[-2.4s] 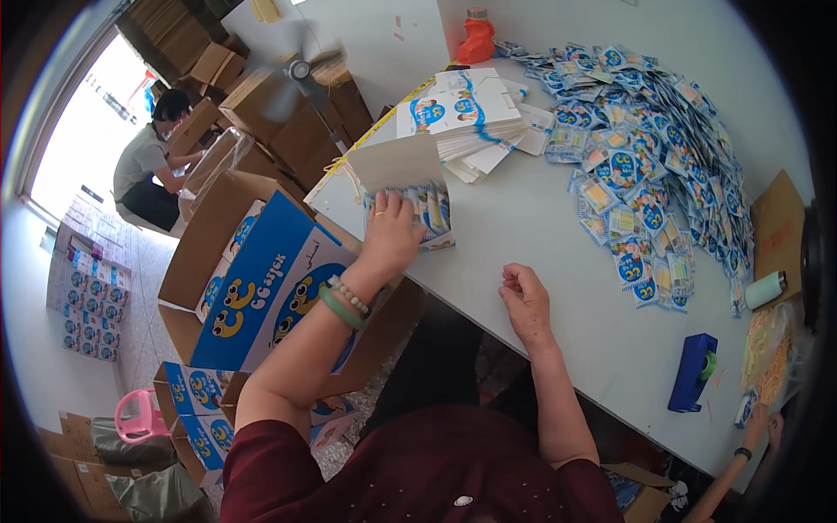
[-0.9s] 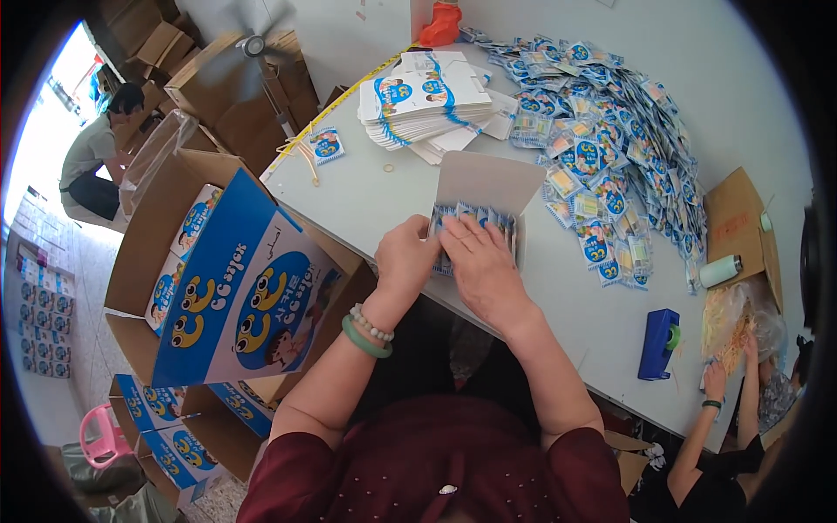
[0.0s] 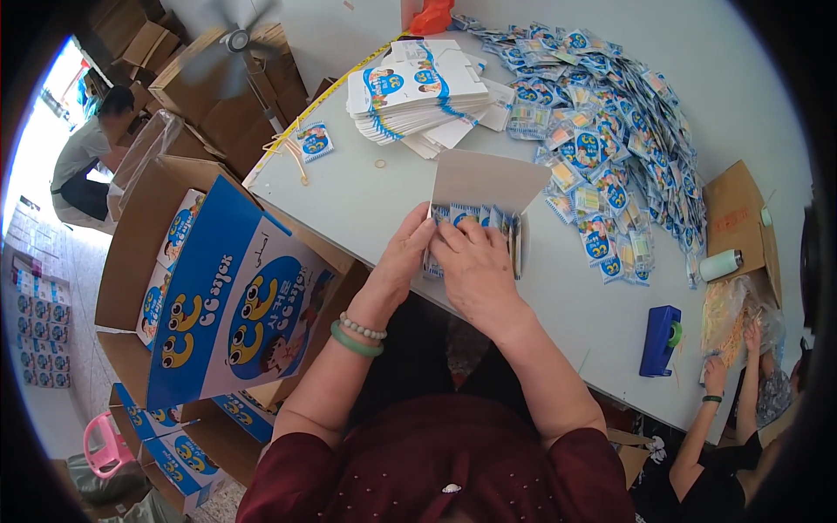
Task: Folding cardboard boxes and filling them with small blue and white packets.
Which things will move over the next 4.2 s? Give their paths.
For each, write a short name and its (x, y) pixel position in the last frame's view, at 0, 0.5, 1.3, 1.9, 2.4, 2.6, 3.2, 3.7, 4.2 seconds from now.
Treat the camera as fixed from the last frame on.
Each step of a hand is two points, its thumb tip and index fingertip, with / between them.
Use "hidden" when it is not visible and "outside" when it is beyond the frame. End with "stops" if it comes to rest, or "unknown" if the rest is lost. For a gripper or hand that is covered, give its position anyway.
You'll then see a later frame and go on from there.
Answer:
left hand: (433, 217)/(442, 204) (437, 226)/(444, 205) (439, 221)/(451, 201) (449, 249)/(470, 231) (442, 299)/(454, 232) (450, 289)/(474, 242) (462, 279)/(481, 245) (468, 269)/(478, 240) (477, 287)/(479, 242)
right hand: (457, 262)/(435, 238) (516, 237)/(524, 214) (503, 227)/(500, 209) (516, 231)/(507, 222) (513, 252)/(499, 236) (524, 259)/(507, 240) (513, 280)/(496, 242) (511, 270)/(497, 240) (500, 284)/(500, 245)

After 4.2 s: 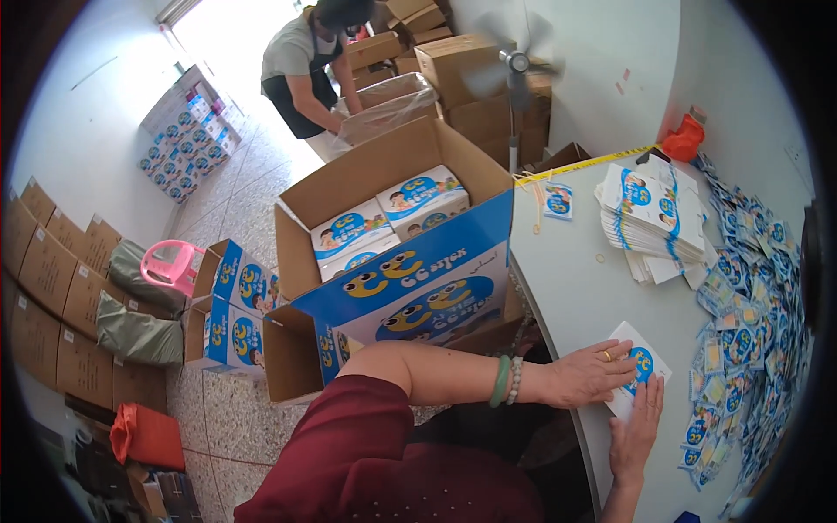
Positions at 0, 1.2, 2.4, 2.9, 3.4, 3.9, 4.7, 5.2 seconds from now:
small white and blue printed box: (636, 370) (633, 364) (636, 363) (628, 348) (630, 359) stops
left hand: (607, 404)/(633, 371) (609, 381)/(629, 366) (598, 390)/(620, 379) (594, 385)/(619, 366) (602, 376)/(641, 349) (604, 377)/(639, 349) (604, 371)/(639, 343) (598, 367)/(631, 345)
right hand: (622, 413)/(644, 383) (626, 402)/(634, 382) (629, 404)/(639, 384) (612, 393)/(621, 374) outside outside outside outside

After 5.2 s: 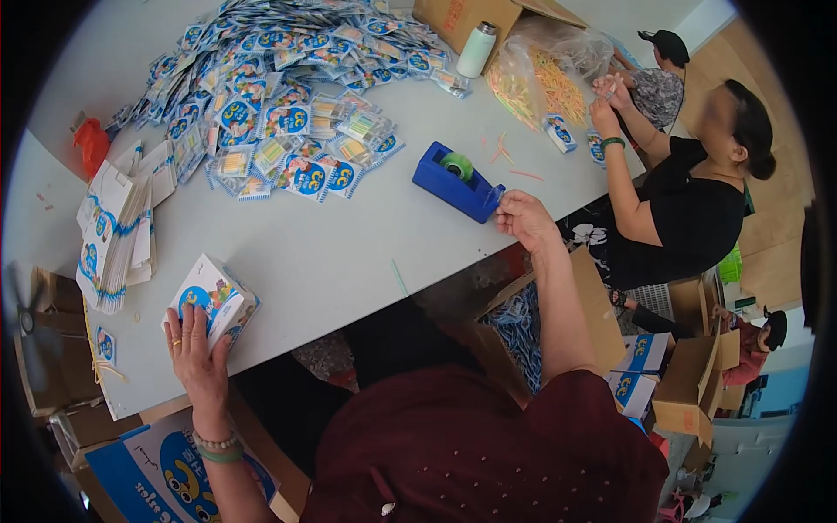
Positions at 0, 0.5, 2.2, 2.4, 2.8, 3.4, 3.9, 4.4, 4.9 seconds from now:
small white and blue printed box: (209, 305) (204, 294) (210, 292) (92, 404) hidden (132, 482) (144, 460) (153, 462) (136, 491)
left hand: (222, 337)/(195, 305) (239, 309)/(207, 294) (232, 300)/(181, 254) (118, 426)/(44, 362) unknown
right hand: (500, 199)/(502, 202) (363, 277)/(368, 282) (279, 273)/(287, 272) (287, 265)/(292, 263) (296, 259)/(299, 257) (295, 266)/(300, 268) (292, 271)/(295, 271) (289, 272)/(294, 274) (273, 280)/(274, 277)

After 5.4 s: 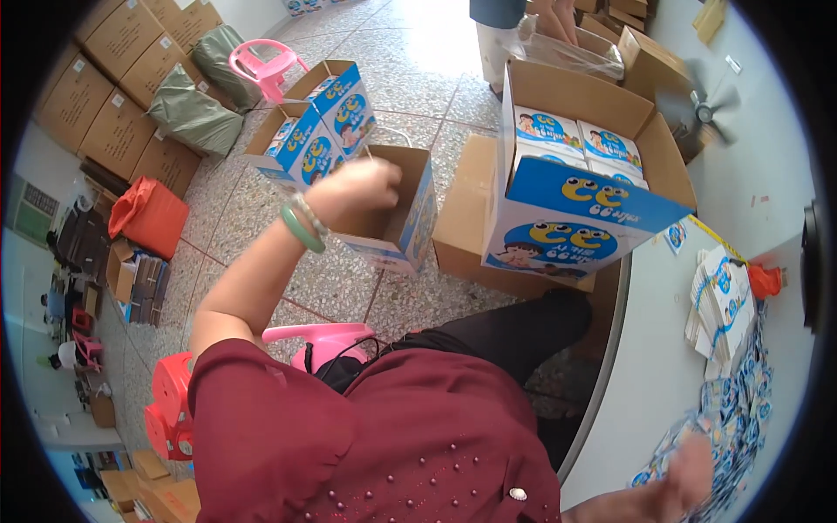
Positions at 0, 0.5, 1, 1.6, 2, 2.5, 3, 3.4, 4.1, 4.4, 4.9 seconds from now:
small white and blue printed box: (615, 174) (615, 174) (615, 174) (615, 174) (615, 174) (615, 174) (615, 174) (615, 174) (587, 166) (472, 129) (366, 124)
large blue and white printed carton: (575, 183) (575, 183) (575, 183) (575, 183) (575, 183) (575, 183) (575, 183) (573, 169) (530, 151) (442, 130) (346, 140)
large blue and white printed carton: (390, 209) (384, 200) (361, 205) (287, 260) (267, 264) stops
left hand: (388, 205)/(391, 188) (373, 247)/(378, 240) (351, 241)/(352, 242) (297, 297)/(297, 297) (348, 261)/(349, 263) (428, 241)/(433, 236) (493, 103)/(471, 121) (504, 111)/(494, 118) (460, 126)/(462, 143) (386, 184)/(391, 198) (285, 183)/(296, 203)
right hand: (642, 414)/(642, 412) outside/(627, 520) outside (682, 519)/(686, 512) unknown

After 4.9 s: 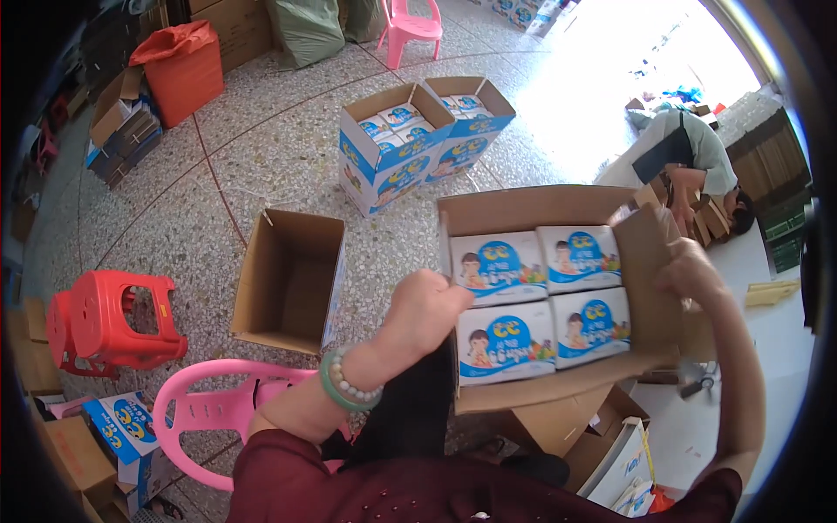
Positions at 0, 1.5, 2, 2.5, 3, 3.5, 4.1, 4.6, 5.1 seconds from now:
small white and blue printed box: (591, 326) (466, 198) (471, 203) hidden hidden hidden hidden hidden hidden
large blue and white printed carton: (549, 298) (440, 193) (471, 255) stops
large blue and white printed carton: (290, 281) (290, 281) (290, 281) (297, 275) (328, 261) (476, 356) (623, 437) (636, 429) (621, 434)
left hand: (472, 300)/(455, 319) (416, 210)/(418, 204) (412, 235)/(398, 224) (317, 292)/(312, 289) (340, 226)/(341, 217) (531, 314)/(530, 293) (624, 438)/(630, 425) (637, 439)/(645, 431) (629, 477)/(635, 485)
right hand: (664, 276)/(667, 262) (450, 226)/(443, 218) (453, 268)/(448, 264) (523, 407)/(523, 398) outside outside outside outside outside

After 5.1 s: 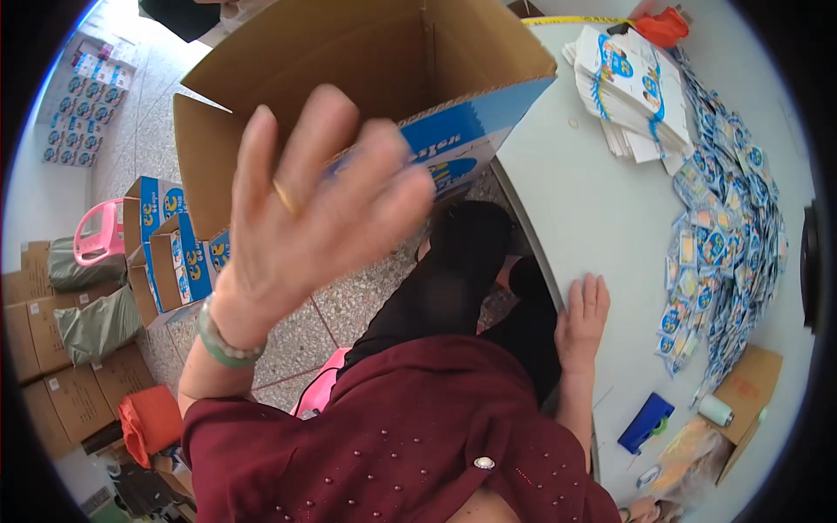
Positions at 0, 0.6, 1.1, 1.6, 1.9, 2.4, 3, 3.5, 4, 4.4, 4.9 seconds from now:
bunch of blue and white packets: hidden hidden hidden hidden hidden (735, 232) (735, 232) (735, 232) (733, 222) (719, 230) (708, 248)
left hand: (366, 198)/(392, 185) (467, 252)/(468, 237) (487, 214)/(487, 204) (488, 249)/(484, 232) (608, 199)/(614, 173) (584, 101)/(619, 66) (669, 128)/(676, 112) (731, 121)/(726, 112) (741, 142)/(734, 140) (716, 170)/(721, 166) (707, 199)/(708, 189)
right hand: (573, 311)/(578, 284) (451, 327)/(454, 319) (520, 305)/(508, 295) (492, 307)/(498, 291) (553, 342)/(542, 324) (621, 332)/(628, 331) (642, 390)/(652, 401) (769, 321)/(769, 336) (759, 284)/(758, 273) (746, 280)/(746, 273) (743, 314)/(747, 312)

